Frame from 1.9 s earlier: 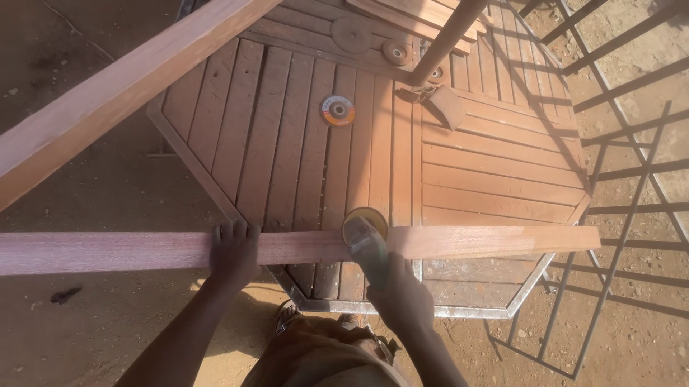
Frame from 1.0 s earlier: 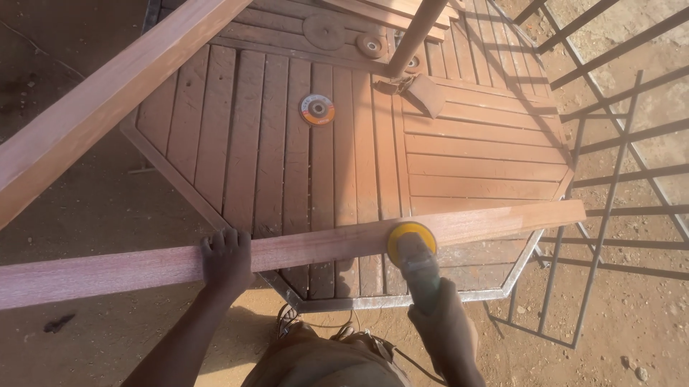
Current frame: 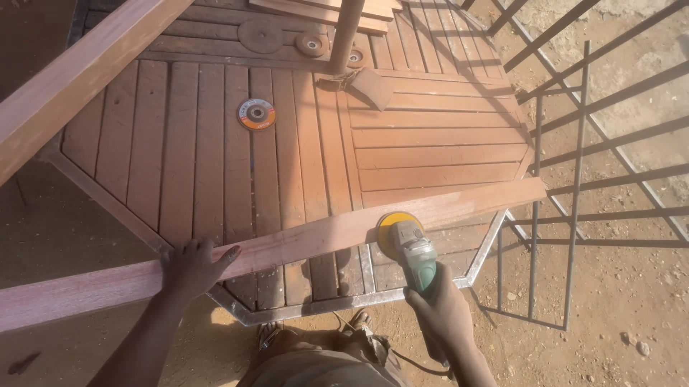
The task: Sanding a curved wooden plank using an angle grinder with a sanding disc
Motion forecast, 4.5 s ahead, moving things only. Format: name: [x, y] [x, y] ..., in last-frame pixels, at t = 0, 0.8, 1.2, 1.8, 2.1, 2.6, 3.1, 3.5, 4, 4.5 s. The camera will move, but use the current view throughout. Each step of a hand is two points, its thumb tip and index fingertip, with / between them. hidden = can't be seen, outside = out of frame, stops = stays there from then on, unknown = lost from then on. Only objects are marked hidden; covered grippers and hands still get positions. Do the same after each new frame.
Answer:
green angle grinder with yellow sanding disc: [419, 263] [544, 220] [581, 202] [540, 211] [565, 211] [563, 210] [517, 210] [593, 194] [501, 205] [572, 190]
long curved wooden plank: [256, 255] [328, 237] [347, 229] [349, 226] [352, 227] [344, 230] stops
left hand: [240, 250]/[214, 246] [420, 187]/[403, 202] [423, 186]/[409, 205] [421, 187]/[406, 204] [416, 189]/[403, 205] [413, 190]/[401, 204] [411, 190]/[402, 203] stops
right hand: [409, 292]/[429, 273] [536, 233]/[549, 229] [568, 209]/[582, 209] [537, 227]/[548, 220] [557, 224]/[568, 220] [552, 223]/[565, 222] [520, 231]/[528, 217] [582, 203]/[596, 205] [506, 229]/[514, 215] [562, 204]/[576, 201]

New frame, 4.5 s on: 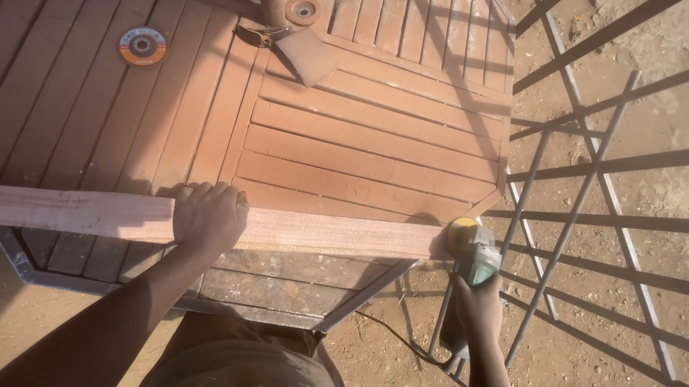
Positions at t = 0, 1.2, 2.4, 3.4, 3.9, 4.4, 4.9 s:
green angle grinder with yellow sanding disc: [478, 269] [503, 295] [476, 285] [429, 290] [427, 300] [393, 277] [105, 238]
long curved wooden plank: [78, 212] [86, 213] [84, 214] [57, 218] [61, 222] [39, 217] [23, 204]
left hand: [239, 194]/[234, 208] [240, 194]/[233, 208] [236, 196]/[231, 213] [212, 188]/[213, 191] [198, 198]/[192, 192] [162, 193]/[165, 180] [73, 235]/[52, 181]
right hand: [453, 282]/[481, 284] [476, 299]/[503, 308] [445, 295]/[474, 298] [403, 306]/[431, 304] [401, 315]/[430, 309] [362, 291]/[395, 289] [83, 288]/[126, 250]

